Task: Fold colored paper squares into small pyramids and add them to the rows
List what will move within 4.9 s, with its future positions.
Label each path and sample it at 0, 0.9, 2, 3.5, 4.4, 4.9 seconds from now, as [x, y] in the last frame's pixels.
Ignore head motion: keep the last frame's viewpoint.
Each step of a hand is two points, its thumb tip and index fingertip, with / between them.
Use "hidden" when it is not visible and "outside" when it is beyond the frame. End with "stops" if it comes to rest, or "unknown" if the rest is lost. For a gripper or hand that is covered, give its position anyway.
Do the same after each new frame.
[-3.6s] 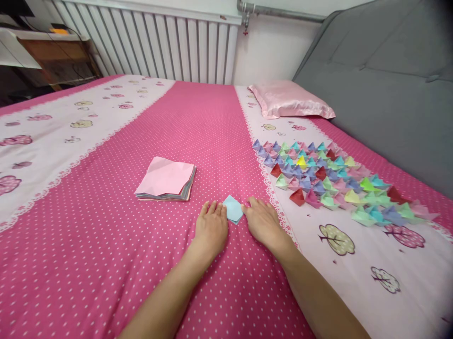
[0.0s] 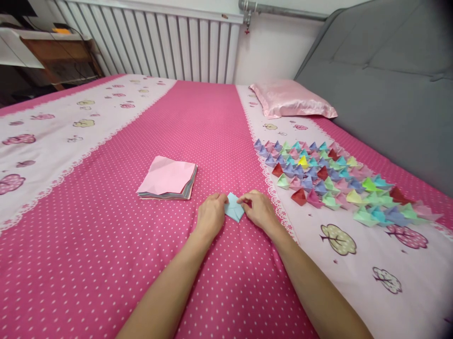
light blue origami paper: [234, 207] [234, 207] [234, 199] [235, 198] [232, 198] [231, 199]
left hand: [222, 204]/[225, 204] [222, 208]/[227, 204] [223, 212]/[231, 197] [234, 199]/[236, 201] stops
right hand: [244, 203]/[239, 202] [244, 206]/[239, 203] [244, 198]/[236, 196] [238, 200]/[234, 194] [239, 201]/[236, 205] [236, 201]/[243, 186]

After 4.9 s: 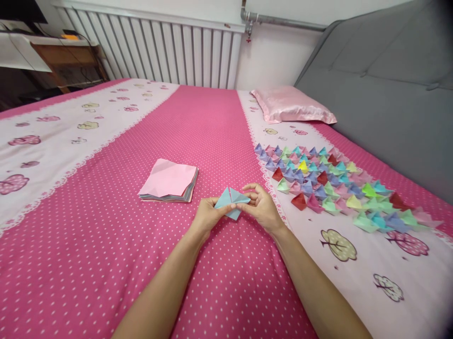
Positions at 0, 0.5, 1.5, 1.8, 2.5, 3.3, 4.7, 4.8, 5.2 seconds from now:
left hand: [237, 205]/[235, 206] [238, 207]/[232, 214] [235, 202]/[231, 206] [237, 203]/[236, 203] [234, 208]/[235, 212] [237, 208]/[241, 205] [240, 207]/[237, 201] [240, 208]/[236, 202] [236, 203]/[233, 196]
right hand: [237, 205]/[243, 190] [238, 206]/[238, 194] [251, 197]/[249, 186] [235, 206]/[234, 201] [233, 205]/[233, 206] [238, 201]/[237, 200] [241, 195]/[241, 193] [243, 195]/[243, 190] [241, 198]/[233, 193]

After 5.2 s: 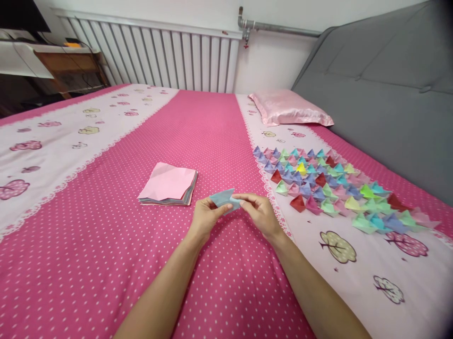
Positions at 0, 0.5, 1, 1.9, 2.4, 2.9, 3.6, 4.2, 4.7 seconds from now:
light blue origami paper: [226, 201] [224, 199] [224, 203] [222, 203] [230, 205] [237, 202] [239, 205] [242, 209] [244, 206]
left hand: [234, 205]/[232, 199] [233, 205]/[228, 199] [235, 206]/[232, 207] [233, 203]/[228, 204] [235, 204]/[235, 207] [232, 203]/[232, 202] [231, 205]/[232, 198] [232, 205]/[233, 203] [234, 207]/[224, 212]
right hand: [240, 201]/[232, 196] [236, 204]/[229, 206] [236, 206]/[230, 212] [239, 202]/[237, 203] [236, 204]/[235, 205] [241, 203]/[243, 201] [239, 203]/[238, 197] [243, 204]/[237, 203] [236, 208]/[240, 206]

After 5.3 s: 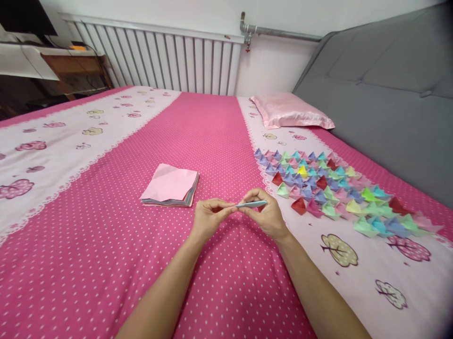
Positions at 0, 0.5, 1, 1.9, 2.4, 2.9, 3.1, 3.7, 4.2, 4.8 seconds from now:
light blue origami paper: [248, 204] [248, 202] [243, 207] [248, 202] [239, 202] [236, 203] [237, 202] [236, 202] [238, 205] [247, 205]
left hand: [237, 209]/[235, 207] [236, 206]/[239, 203] [228, 210]/[230, 209] [219, 202]/[219, 202] [236, 207]/[244, 200] [228, 208]/[238, 194] [229, 208]/[237, 193] [228, 208]/[237, 194] [229, 210]/[239, 194] [245, 220]/[246, 194]
right hand: [239, 208]/[245, 200] [245, 202]/[241, 202] [240, 206]/[239, 205] [249, 200]/[249, 199] [242, 204]/[242, 192] [248, 194]/[244, 187] [249, 194]/[246, 187] [250, 193]/[245, 187] [244, 202]/[239, 192] [246, 201]/[242, 192]

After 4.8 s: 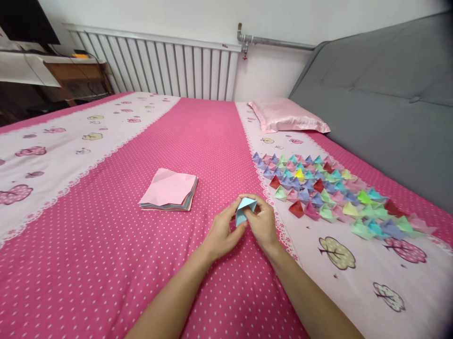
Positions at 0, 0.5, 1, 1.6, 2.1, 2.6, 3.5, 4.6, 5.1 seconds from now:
light blue origami paper: [245, 209] [235, 216] [233, 211] [233, 209] [233, 212] [231, 212] [230, 213] [236, 215] [236, 213]
left hand: [243, 224]/[244, 198] [228, 214]/[238, 205] [226, 209]/[228, 196] [232, 213]/[229, 204] [230, 214]/[235, 208] [228, 218]/[230, 204] [224, 216]/[223, 205] [232, 219]/[234, 213] [232, 217]/[233, 218]
right hand: [244, 205]/[240, 196] [240, 212]/[230, 206] [241, 218]/[229, 206] [233, 214]/[237, 197] [233, 215]/[231, 204] [231, 219]/[232, 203] [232, 223]/[228, 206] [241, 223]/[233, 209] [241, 220]/[235, 213]

